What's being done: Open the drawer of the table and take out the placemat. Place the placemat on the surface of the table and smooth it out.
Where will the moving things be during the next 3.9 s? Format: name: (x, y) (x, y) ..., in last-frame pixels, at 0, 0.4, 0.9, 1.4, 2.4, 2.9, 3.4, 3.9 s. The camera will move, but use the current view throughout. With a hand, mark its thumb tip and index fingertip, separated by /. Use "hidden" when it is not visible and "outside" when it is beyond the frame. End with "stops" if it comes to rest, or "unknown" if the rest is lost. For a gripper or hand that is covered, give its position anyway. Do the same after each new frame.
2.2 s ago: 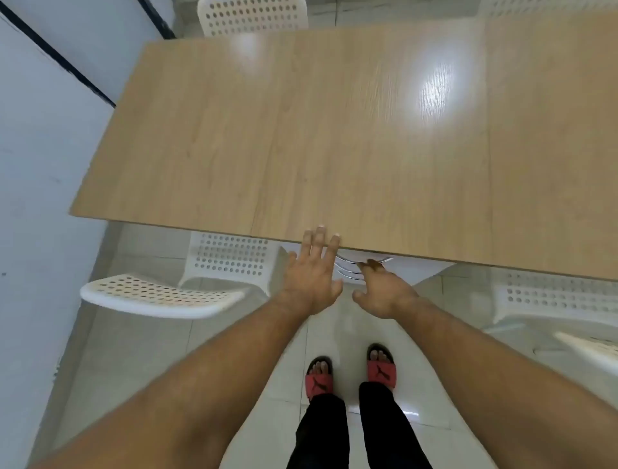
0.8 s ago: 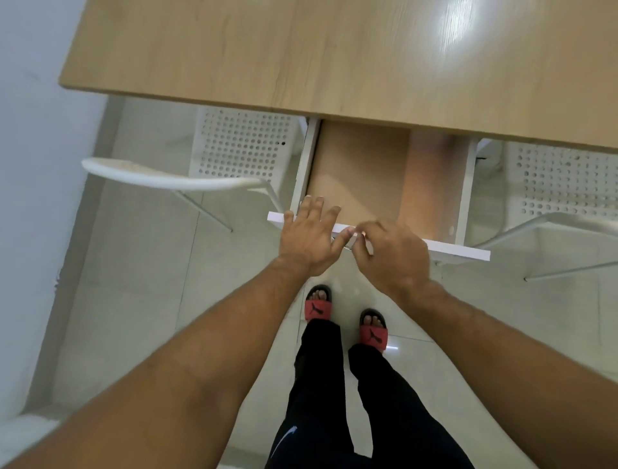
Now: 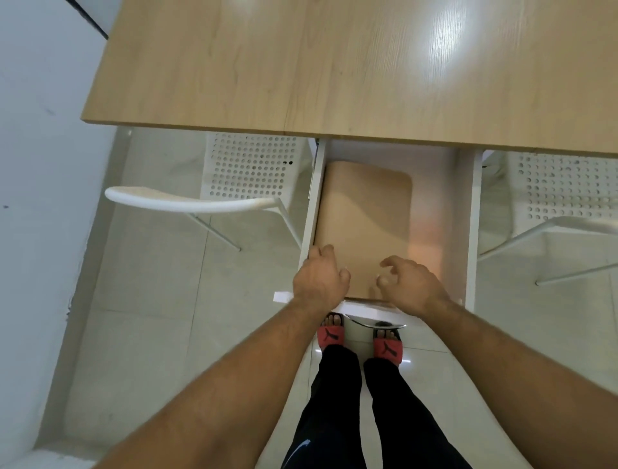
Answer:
stack of tan placemats: (363, 230) (366, 221) (386, 217) (377, 212) outside outside outside outside
left hand: (342, 267)/(329, 252) (358, 236)/(319, 221) (371, 223)/(344, 216) (349, 229)/(342, 226) (410, 76)/(370, 63) (364, 65)/(372, 51) (354, 32)/(354, 41) (370, 44)/(362, 40)
right hand: (380, 276)/(381, 265) (384, 245)/(410, 237) (405, 236)/(426, 234) (410, 214)/(404, 226) (493, 43)/(485, 46) (541, 2)/(501, 13) (442, 82)/(439, 76) (426, 96)/(427, 84)

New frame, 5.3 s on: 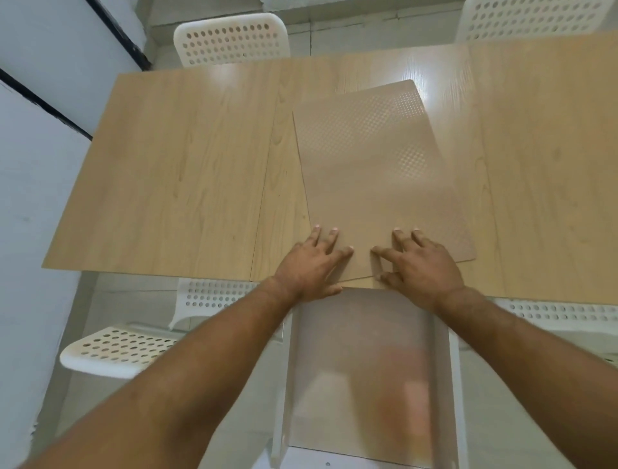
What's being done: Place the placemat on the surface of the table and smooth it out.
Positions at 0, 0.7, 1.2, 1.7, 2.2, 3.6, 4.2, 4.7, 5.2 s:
stack of tan placemats: (379, 182) (356, 180) stops
tan placemat: hidden hidden (373, 168) (479, 277) outside outside outside outside outside
left hand: (343, 288)/(348, 244) (347, 224)/(342, 225) (364, 216)/(365, 207) (385, 273)/(386, 268) (553, 252)/(556, 248) outside outside outside outside
right hand: (377, 274)/(374, 247) (378, 242)/(378, 239) (481, 214)/(482, 210) outside outside outside outside outside outside

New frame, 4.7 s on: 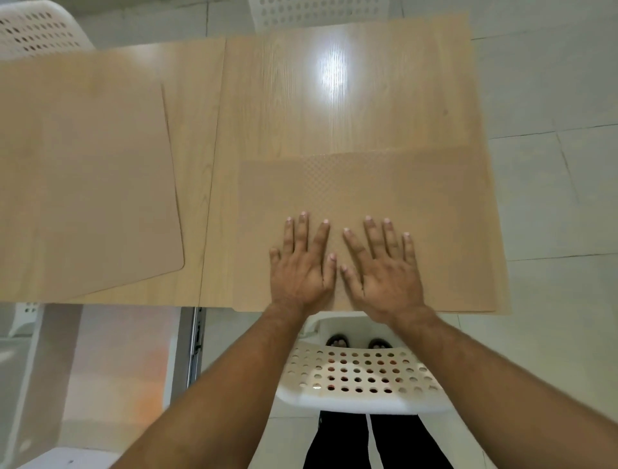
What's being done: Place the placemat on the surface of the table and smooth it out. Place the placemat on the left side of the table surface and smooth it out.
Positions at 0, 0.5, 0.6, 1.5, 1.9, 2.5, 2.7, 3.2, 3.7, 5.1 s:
stack of tan placemats: (108, 191) (108, 191) (108, 191) (108, 191) (108, 191) (108, 191) (108, 191) (108, 191) (108, 191) (158, 176)
tan placemat: (365, 228) (364, 229) (362, 228) (375, 227) (370, 225) (376, 229) (372, 230) (376, 223) (379, 231) (230, 243)
left hand: (330, 254)/(321, 218) (331, 254)/(322, 218) (332, 256)/(323, 218) (350, 259)/(336, 217) (367, 229)/(355, 190) (360, 192)/(342, 155) (360, 191)/(341, 155) (306, 247)/(287, 211) (299, 263)/(284, 230) (71, 272)/(46, 264)
right hand: (346, 265)/(351, 228) (419, 255)/(441, 217) (409, 248)/(434, 208) (393, 243)/(411, 202) (394, 220)/(411, 180) (429, 169)/(455, 138) (381, 192)/(400, 158) (360, 192)/(372, 160) (303, 233)/(310, 200) (134, 245)/(165, 214)

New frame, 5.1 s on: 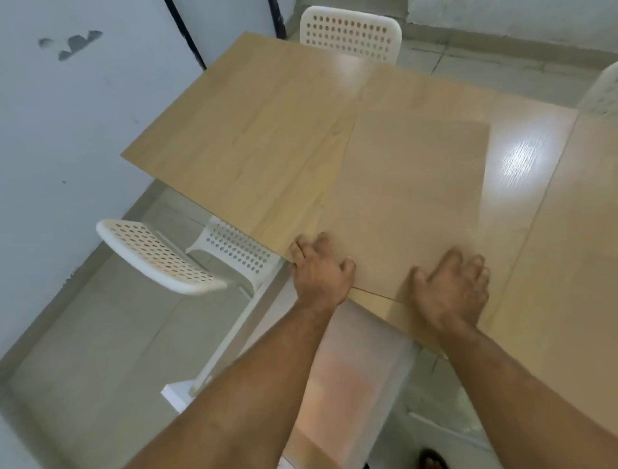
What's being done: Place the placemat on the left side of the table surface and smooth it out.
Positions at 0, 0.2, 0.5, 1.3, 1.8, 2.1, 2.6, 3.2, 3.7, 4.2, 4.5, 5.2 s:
stack of tan placemats: (406, 198) (403, 200) (399, 204) (429, 204) stops
tan placemat: hidden hidden hidden (342, 205) (220, 181) (122, 181) (148, 137) (208, 145) (192, 140) (201, 145) stops
left hand: (344, 259)/(319, 237) (346, 253)/(320, 234) (338, 248)/(319, 230) (327, 267)/(328, 250) (174, 214)/(186, 217) (83, 196)/(95, 191) (100, 159)/(93, 162) (166, 157)/(169, 171) (160, 156)/(162, 178) (185, 167)/(194, 145) (183, 162)/(195, 142) (186, 167)/(197, 142)
right hand: (418, 268)/(457, 254) (417, 265)/(448, 254) (422, 267)/(448, 246) (375, 255)/(360, 257) (267, 248)/(276, 220) (171, 235)/(181, 220) (198, 175)/(208, 166) (244, 172)/(265, 172) (190, 172)/(212, 156) (186, 172)/(212, 159) (185, 159)/(205, 144) (196, 166)/(220, 151)

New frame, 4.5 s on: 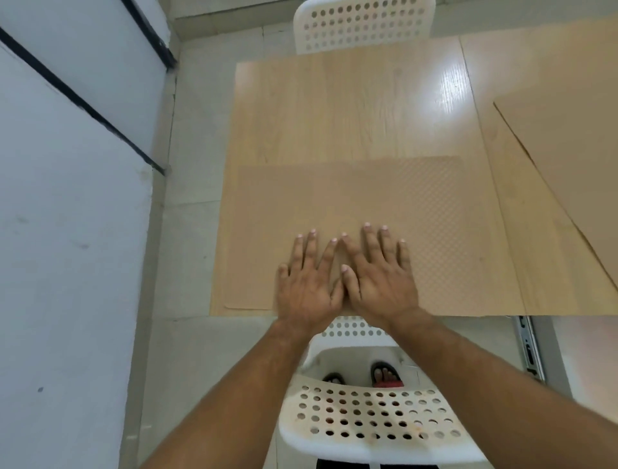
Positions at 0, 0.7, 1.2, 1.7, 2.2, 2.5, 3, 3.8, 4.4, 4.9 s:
left hand: (342, 272)/(330, 236) (340, 275)/(327, 234) (344, 276)/(328, 237) (357, 217)/(349, 176) (358, 219)/(347, 177) (359, 216)/(349, 178) (306, 216)/(285, 187) (278, 233)/(257, 205) (300, 237)/(289, 203) (320, 241)/(316, 210)
right hand: (346, 266)/(348, 230) (364, 267)/(375, 229) (391, 236)/(413, 198) (379, 222)/(395, 187) (397, 217)/(433, 192) (375, 210)/(396, 179) (360, 199)/(373, 169) (289, 230)/(298, 196) (335, 254)/(346, 221) (350, 252)/(357, 216)

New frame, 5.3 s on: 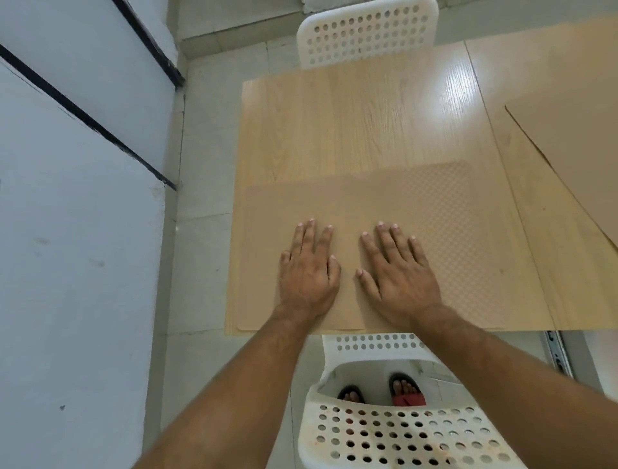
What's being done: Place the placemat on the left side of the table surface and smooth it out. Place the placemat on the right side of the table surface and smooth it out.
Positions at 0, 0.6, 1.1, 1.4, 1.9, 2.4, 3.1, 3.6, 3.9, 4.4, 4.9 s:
stack of tan placemats: (577, 150) (577, 150) (577, 150) (577, 150) outside outside outside outside hidden hidden hidden
tan placemat: (365, 247) (351, 250) (351, 250) (351, 250) (351, 250) (351, 250) (351, 250) (351, 250) (351, 250) (351, 250) hidden
tan placemat: hidden hidden hidden hidden hidden outside outside (293, 111) (29, 146) (68, 108) (125, 9)
left hand: (331, 257)/(325, 226) (434, 246)/(428, 212) outside outside outside outside/(599, 211) (579, 160)/(564, 142) (201, 199)/(192, 167) outside outside (70, 49)/(66, 41)
right hand: (362, 268)/(369, 232) (468, 252)/(489, 214) outside outside outside outside outside (422, 194)/(404, 172) (187, 198)/(182, 172) (166, 133)/(160, 123) (188, 36)/(190, 33)

